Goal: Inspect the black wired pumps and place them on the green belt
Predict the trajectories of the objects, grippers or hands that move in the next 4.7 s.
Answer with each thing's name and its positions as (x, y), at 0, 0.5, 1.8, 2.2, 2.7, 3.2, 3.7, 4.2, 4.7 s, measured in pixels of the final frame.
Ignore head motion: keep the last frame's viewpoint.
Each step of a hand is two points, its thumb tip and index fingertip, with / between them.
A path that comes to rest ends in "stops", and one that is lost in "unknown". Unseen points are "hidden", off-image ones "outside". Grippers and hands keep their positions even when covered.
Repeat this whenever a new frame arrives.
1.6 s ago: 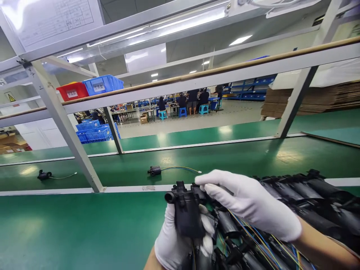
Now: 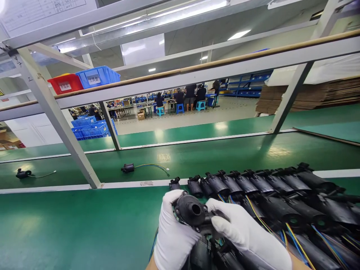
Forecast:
black wired pump: (191, 211) (200, 196) (194, 163) stops
black wired pump: (217, 184) hidden (220, 185) (212, 179) (168, 209) (168, 217) (177, 221) stops
left hand: (202, 221)/(182, 196) (156, 203)/(156, 193) (167, 201)/(165, 196) (189, 189)/(188, 185) (150, 196)/(189, 210) (151, 213)/(187, 213) (186, 224)/(170, 198) (184, 218)/(171, 198) (189, 224)/(172, 199)
right hand: (210, 217)/(212, 227) (214, 190)/(212, 206) (222, 172)/(218, 168) (210, 167)/(207, 166) (190, 186)/(181, 183) (193, 201)/(190, 206) (206, 224)/(197, 233) (205, 219)/(197, 229) (205, 216)/(194, 228)

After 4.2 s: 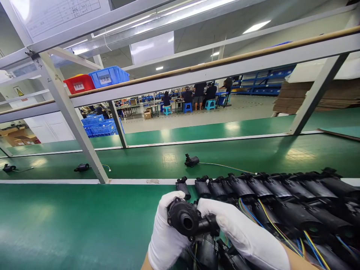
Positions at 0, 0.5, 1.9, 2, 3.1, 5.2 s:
black wired pump: (186, 218) (186, 216) (189, 215) (189, 215) (212, 217) hidden
left hand: (192, 216)/(179, 195) (196, 222)/(179, 196) (202, 224)/(181, 197) (202, 224)/(182, 196) (186, 220)/(175, 197) unknown
right hand: (214, 217)/(205, 227) (215, 213)/(202, 226) (217, 212)/(204, 226) (218, 211)/(204, 225) (225, 204)/(221, 218) unknown

